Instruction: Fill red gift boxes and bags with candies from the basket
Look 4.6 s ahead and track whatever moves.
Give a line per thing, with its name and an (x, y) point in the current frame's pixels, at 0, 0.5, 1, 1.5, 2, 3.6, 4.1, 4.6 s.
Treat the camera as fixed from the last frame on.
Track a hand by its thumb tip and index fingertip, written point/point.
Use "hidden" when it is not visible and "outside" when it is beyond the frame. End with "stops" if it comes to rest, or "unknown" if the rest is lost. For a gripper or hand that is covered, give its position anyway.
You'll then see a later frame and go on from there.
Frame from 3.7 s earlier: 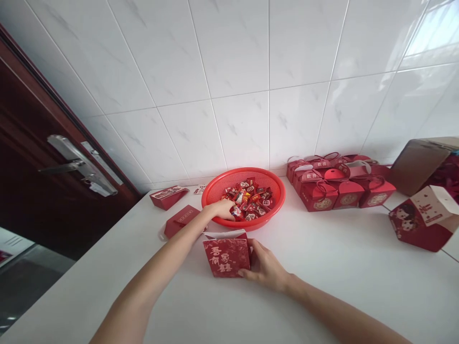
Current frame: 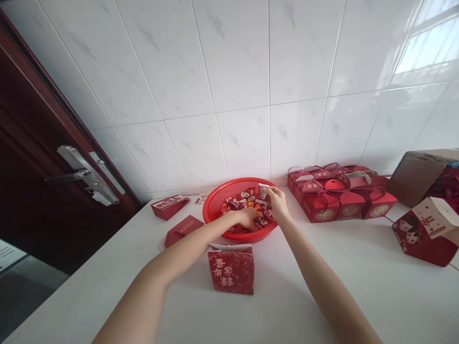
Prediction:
left hand: (257, 232)/(262, 227) (256, 208)/(258, 202) (253, 200)/(251, 187) (255, 195)/(255, 191) (250, 192)/(253, 187) (235, 207)/(235, 208) (235, 207)/(234, 205) (236, 213)/(235, 210)

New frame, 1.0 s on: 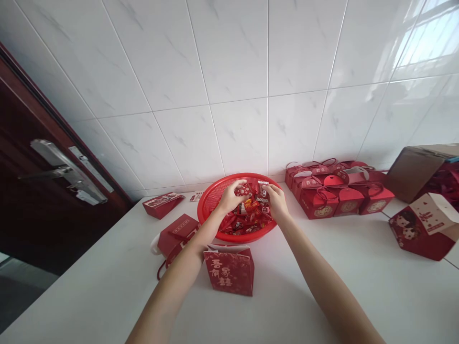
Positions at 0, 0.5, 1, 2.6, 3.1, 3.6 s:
left hand: (251, 197)/(249, 183) (253, 193)/(253, 187) (248, 189)/(250, 184) (232, 204)/(232, 205) (231, 204)/(231, 203) (232, 210)/(232, 208)

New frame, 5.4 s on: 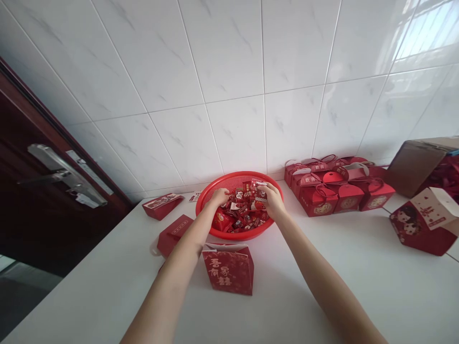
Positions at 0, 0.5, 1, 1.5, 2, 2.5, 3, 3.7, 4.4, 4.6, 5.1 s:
red floral gift box with gold characters: (229, 269) (229, 269) (229, 269) (229, 269) (229, 269) (229, 269) (229, 269) (246, 260) stops
handful of wrapped candies: (260, 193) (260, 192) (257, 192) (258, 192) (258, 193) (260, 191) (249, 197) (248, 214) (245, 221) stops
right hand: (257, 187)/(261, 188) (257, 186)/(260, 187) (256, 185)/(260, 187) (257, 185)/(262, 188) (257, 186)/(261, 189) (258, 183)/(262, 184) (242, 192)/(247, 189) (241, 224)/(247, 217) (242, 231)/(245, 227) (241, 226)/(244, 227) (237, 233)/(242, 226)

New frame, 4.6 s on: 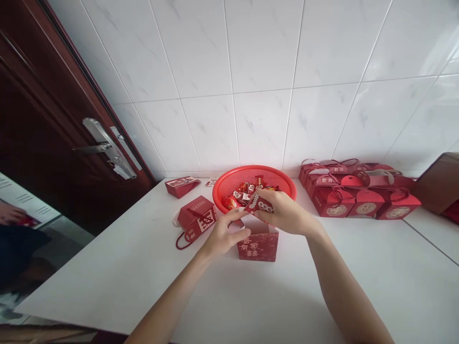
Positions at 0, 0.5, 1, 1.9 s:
left hand: (251, 230)/(252, 212) (251, 230)/(251, 209) (250, 223)/(251, 211) (252, 224)/(253, 227)
right hand: (257, 210)/(260, 210) (252, 215)/(258, 210) (260, 211)/(254, 200) (273, 228)/(267, 223)

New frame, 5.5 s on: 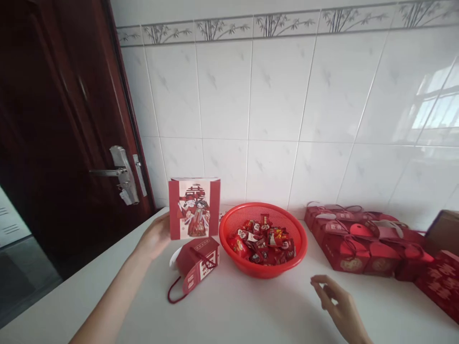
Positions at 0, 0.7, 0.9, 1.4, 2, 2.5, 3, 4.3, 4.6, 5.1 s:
handful of red wrapped candies: hidden hidden hidden hidden (279, 228) (292, 227) (291, 225) (295, 226) (294, 226) (290, 220)
right hand: (312, 283)/(310, 284) (285, 281)/(278, 284) (281, 282)/(276, 274) (288, 222)/(285, 224) (283, 227)/(282, 227) (294, 221)/(295, 216) (292, 220)/(294, 216) (298, 217)/(298, 220) stops

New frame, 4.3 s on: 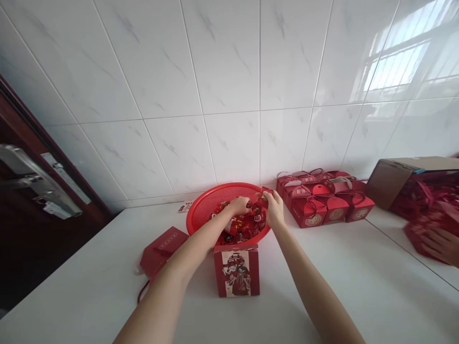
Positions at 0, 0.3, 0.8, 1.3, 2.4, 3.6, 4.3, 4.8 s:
handful of red wrapped candies: (263, 201) (261, 201) (258, 196) (262, 200) (254, 199) (257, 203) (256, 205) (254, 206)
left hand: (250, 211)/(250, 208) (251, 215)/(253, 210) (251, 192)/(251, 181) (256, 210)/(257, 211) (240, 196)/(244, 195) (223, 213)/(220, 215) (228, 214)/(230, 205) (235, 230)/(231, 223)

